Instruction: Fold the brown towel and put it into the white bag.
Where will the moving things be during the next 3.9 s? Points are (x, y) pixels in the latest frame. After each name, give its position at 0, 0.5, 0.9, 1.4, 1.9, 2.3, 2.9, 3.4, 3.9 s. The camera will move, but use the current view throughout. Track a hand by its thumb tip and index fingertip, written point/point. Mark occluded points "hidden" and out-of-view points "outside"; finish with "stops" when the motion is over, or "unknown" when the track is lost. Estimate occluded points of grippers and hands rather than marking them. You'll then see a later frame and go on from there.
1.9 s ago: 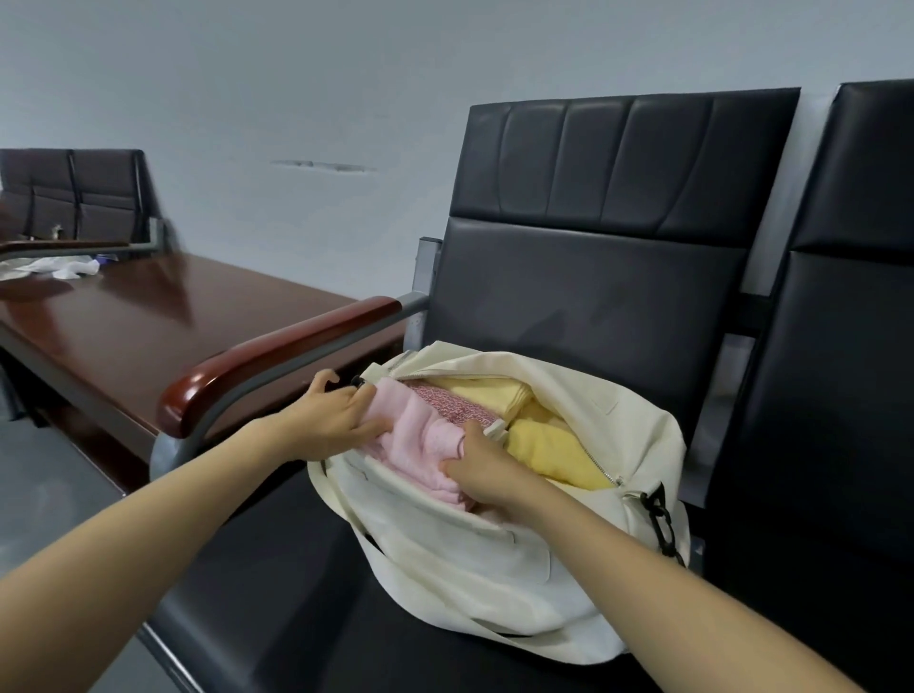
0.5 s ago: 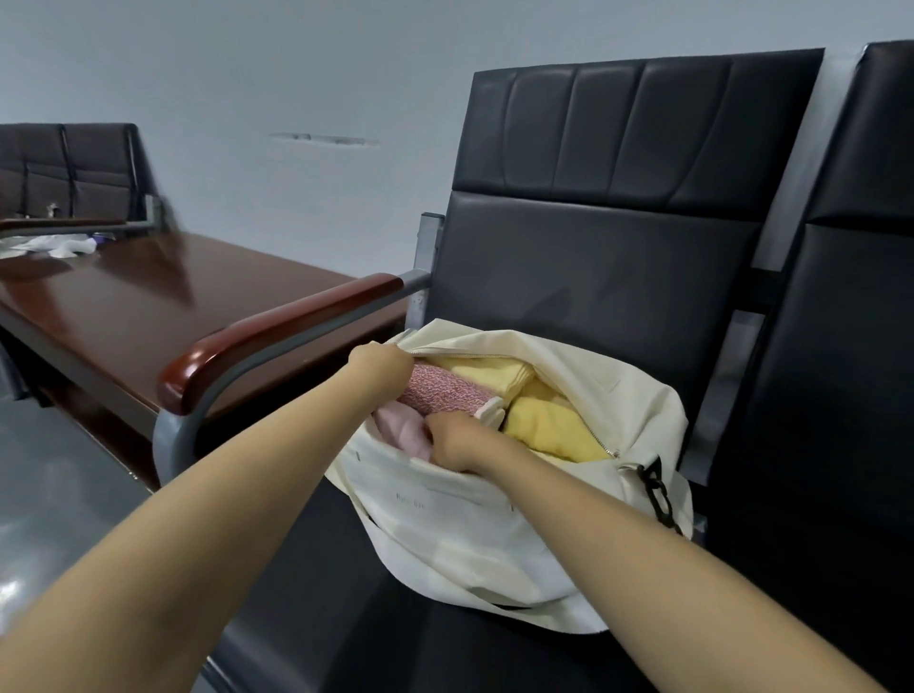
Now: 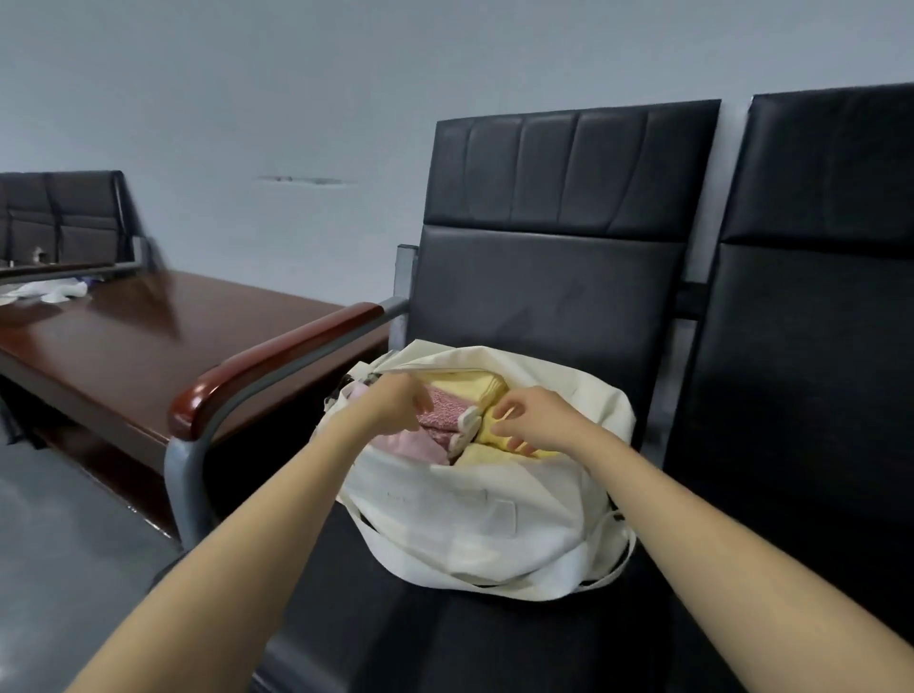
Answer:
left hand: (409, 419)/(427, 407) outside outside outside outside unknown
right hand: (490, 428)/(492, 422) outside outside outside unknown

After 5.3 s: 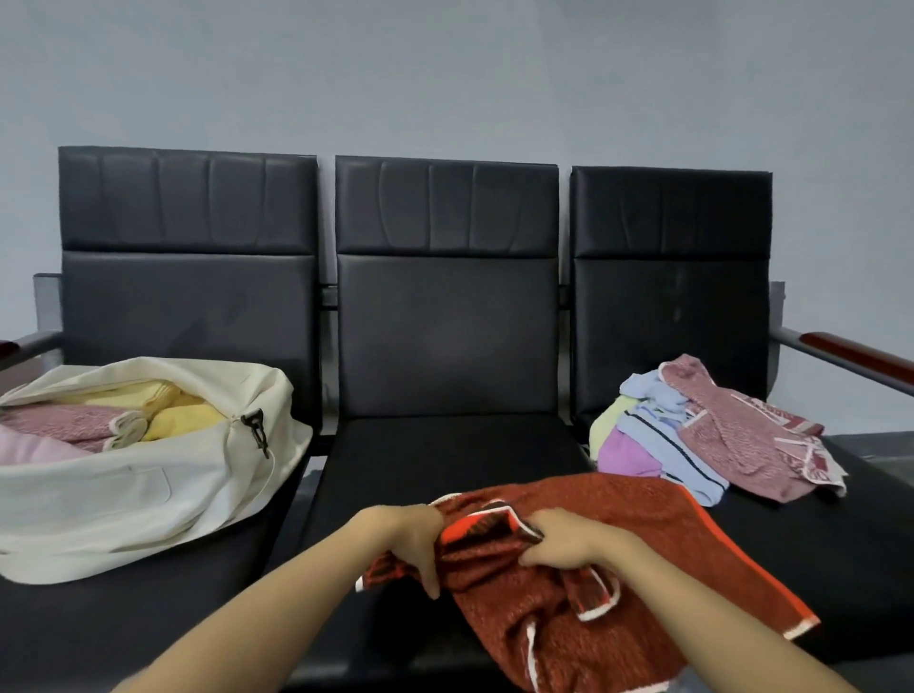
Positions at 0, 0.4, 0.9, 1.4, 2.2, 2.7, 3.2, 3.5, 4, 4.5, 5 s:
brown towel with orange border: (600, 572) (607, 578) (438, 510) (473, 502) (497, 532) (489, 486) (459, 448) (465, 522) (465, 530) stops
left hand: (435, 595)/(452, 548) (480, 576)/(491, 538) (393, 563)/(367, 543) (422, 572)/(426, 518) (430, 600)/(419, 567) (399, 432)/(393, 424) (390, 482)/(393, 457) (418, 564)/(394, 507) (476, 499)/(472, 508) (377, 460)/(364, 464) (367, 470)/(350, 460)
right hand: (522, 560)/(524, 551) (502, 573)/(514, 545) (410, 543)/(390, 508) (533, 533)/(507, 523) (550, 579)/(550, 549) (531, 450)/(533, 427) (527, 455)/(515, 436) (505, 553)/(503, 521) (490, 486)/(492, 488) (520, 446)/(521, 447) (508, 459)/(517, 454)

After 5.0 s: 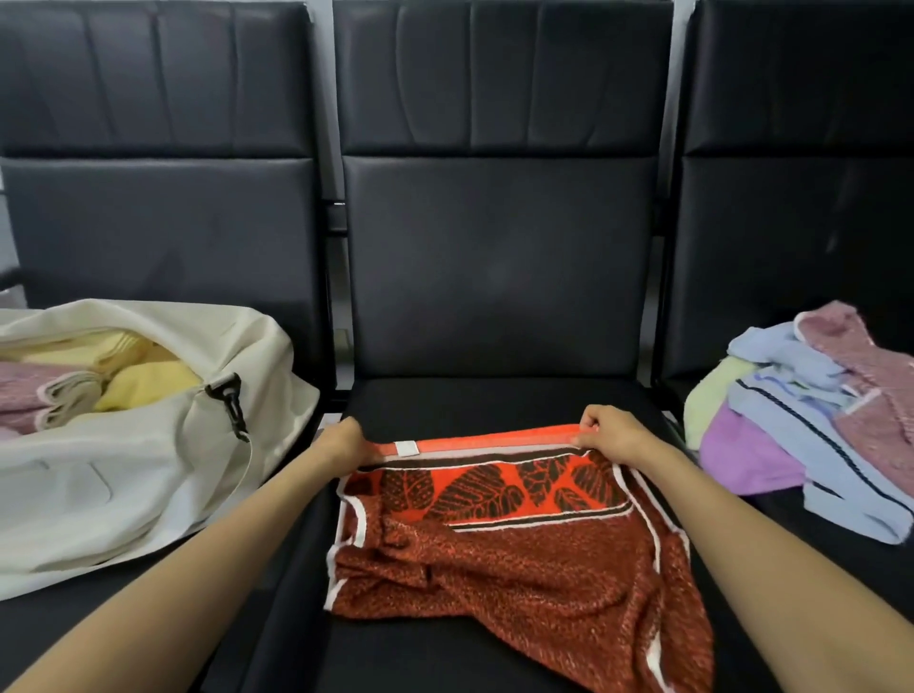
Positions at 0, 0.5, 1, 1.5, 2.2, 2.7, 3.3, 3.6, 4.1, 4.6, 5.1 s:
brown towel with orange border: (514, 540) (520, 511) (520, 417) (484, 483) (511, 647) (505, 584) (506, 601) (507, 592) (514, 586) (602, 620) (633, 617)
left hand: (382, 453)/(363, 437) (359, 381)/(336, 385) (214, 161)/(210, 167) (268, 230)/(258, 240) (322, 527)/(324, 535) (352, 479)/(346, 496) (380, 512)/(353, 511) (383, 511)/(344, 503) (379, 482)/(360, 496) (616, 491)/(607, 489) (620, 485)/(631, 484)
right hand: (571, 445)/(586, 440) (656, 356)/(696, 358) (870, 171)/outside (786, 281)/(807, 264) (708, 563)/(709, 575) (653, 493)/(666, 521) (626, 541)/(651, 538) (629, 535)/(653, 514) (680, 517)/(686, 510) (619, 587)/(596, 572) (669, 589)/(667, 572)

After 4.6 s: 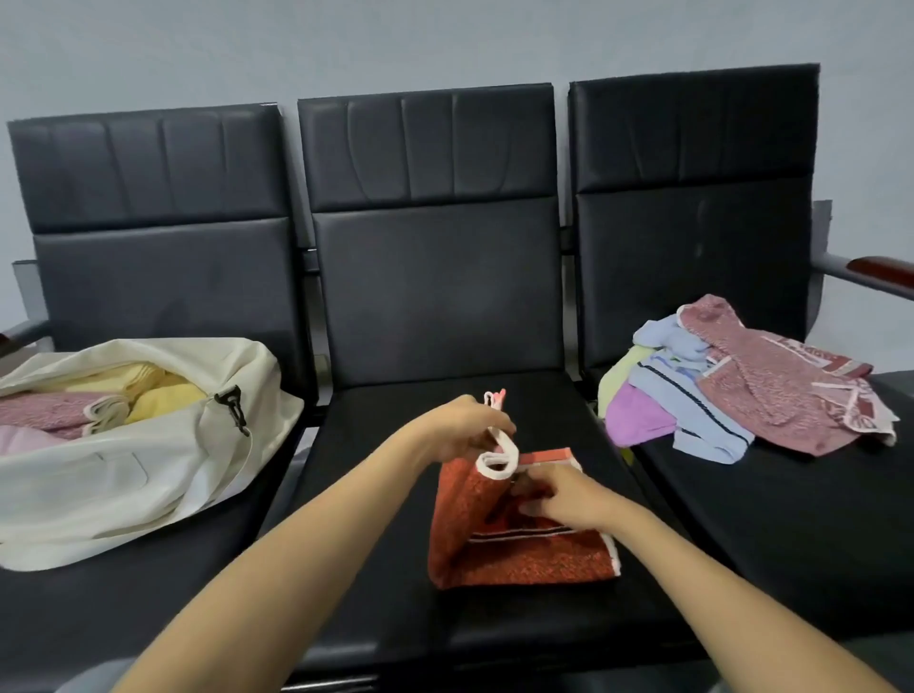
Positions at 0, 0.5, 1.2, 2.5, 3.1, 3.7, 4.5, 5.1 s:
brown towel with orange border: (507, 522) (536, 521) (541, 520) (404, 482) (275, 425) (91, 371) (125, 375) (139, 361)
left hand: (510, 431)/(502, 430) (517, 431)/(525, 430) (528, 489)/(520, 462) (381, 515)/(390, 421) (266, 459)/(266, 422) (56, 378)/(50, 362) (107, 382)/(106, 384) (136, 382)/(119, 373)
right hand: (523, 503)/(508, 496) (559, 502)/(561, 493) (557, 505)/(569, 470) (440, 502)/(442, 418) (353, 427)/(352, 391) (161, 370)/(166, 369) (190, 367)/(188, 373) (198, 344)/(191, 352)

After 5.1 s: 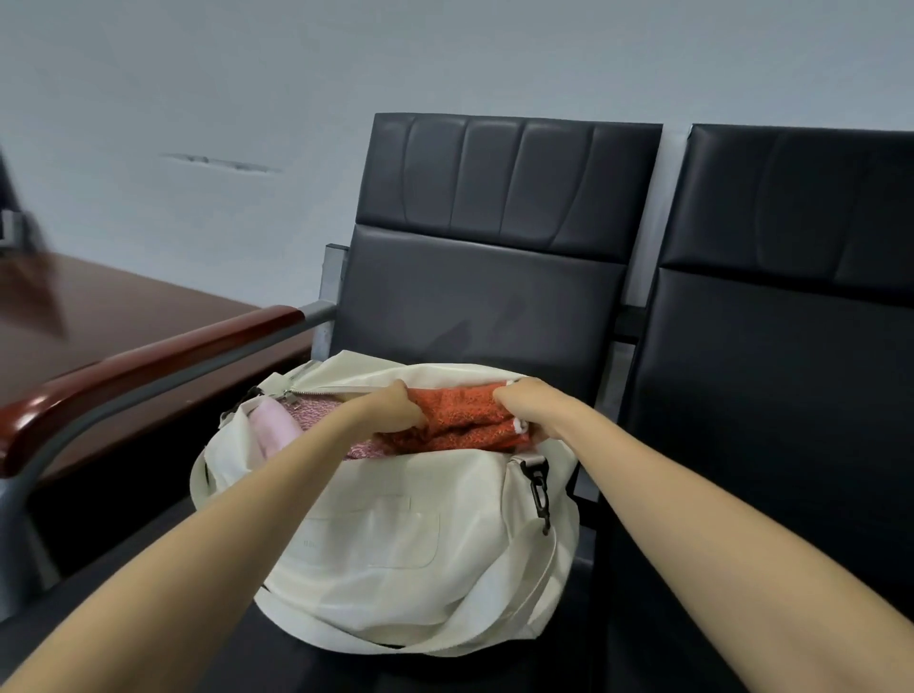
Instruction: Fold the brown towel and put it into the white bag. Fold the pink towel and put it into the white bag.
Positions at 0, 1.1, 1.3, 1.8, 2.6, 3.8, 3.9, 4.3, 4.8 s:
brown towel with orange border: (457, 419) (472, 421) (471, 416) (477, 421) stops
white duffel bag: (397, 512) (391, 513) (394, 510) (393, 508) (413, 543) stops
left hand: (423, 426)/(402, 402) (478, 439)/(479, 436) (503, 441)/(513, 413) (498, 462)/(522, 433) (752, 534)/(747, 521) outside outside outside outside/(884, 665)
right hand: (502, 404)/(492, 412) (553, 407)/(548, 414) (540, 389)/(543, 399) (555, 398)/(547, 409) (864, 564)/(833, 523) outside outside outside outside

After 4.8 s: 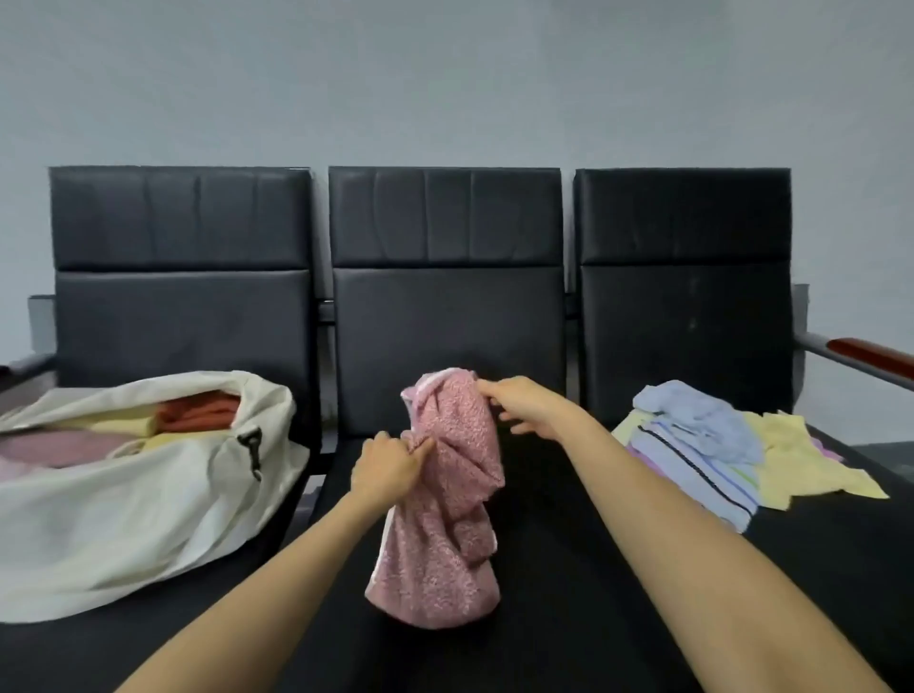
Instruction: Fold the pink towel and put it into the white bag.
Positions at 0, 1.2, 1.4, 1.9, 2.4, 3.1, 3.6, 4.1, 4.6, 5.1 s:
dusty pink leaf-patterned towel: (443, 500) (419, 534) (411, 542) (415, 521) (413, 529) (421, 529) (437, 548) (447, 567) (437, 529) (445, 512)
left hand: (427, 434)/(411, 453) (331, 499)/(308, 483) (395, 519)/(371, 529) (381, 515)/(379, 512) (403, 593)/(401, 545) (387, 577)/(375, 566) (366, 489)/(356, 476) (388, 534)/(418, 477) (363, 449)/(368, 431) (371, 551)/(385, 520)
right hand: (470, 384)/(475, 393) (505, 474)/(500, 465) (464, 503)/(459, 496) (464, 526)/(469, 540) (463, 595)/(467, 563) (493, 516)/(498, 530) (503, 505)/(490, 469) (528, 490)/(514, 473) (544, 432)/(534, 424) (539, 505)/(523, 481)

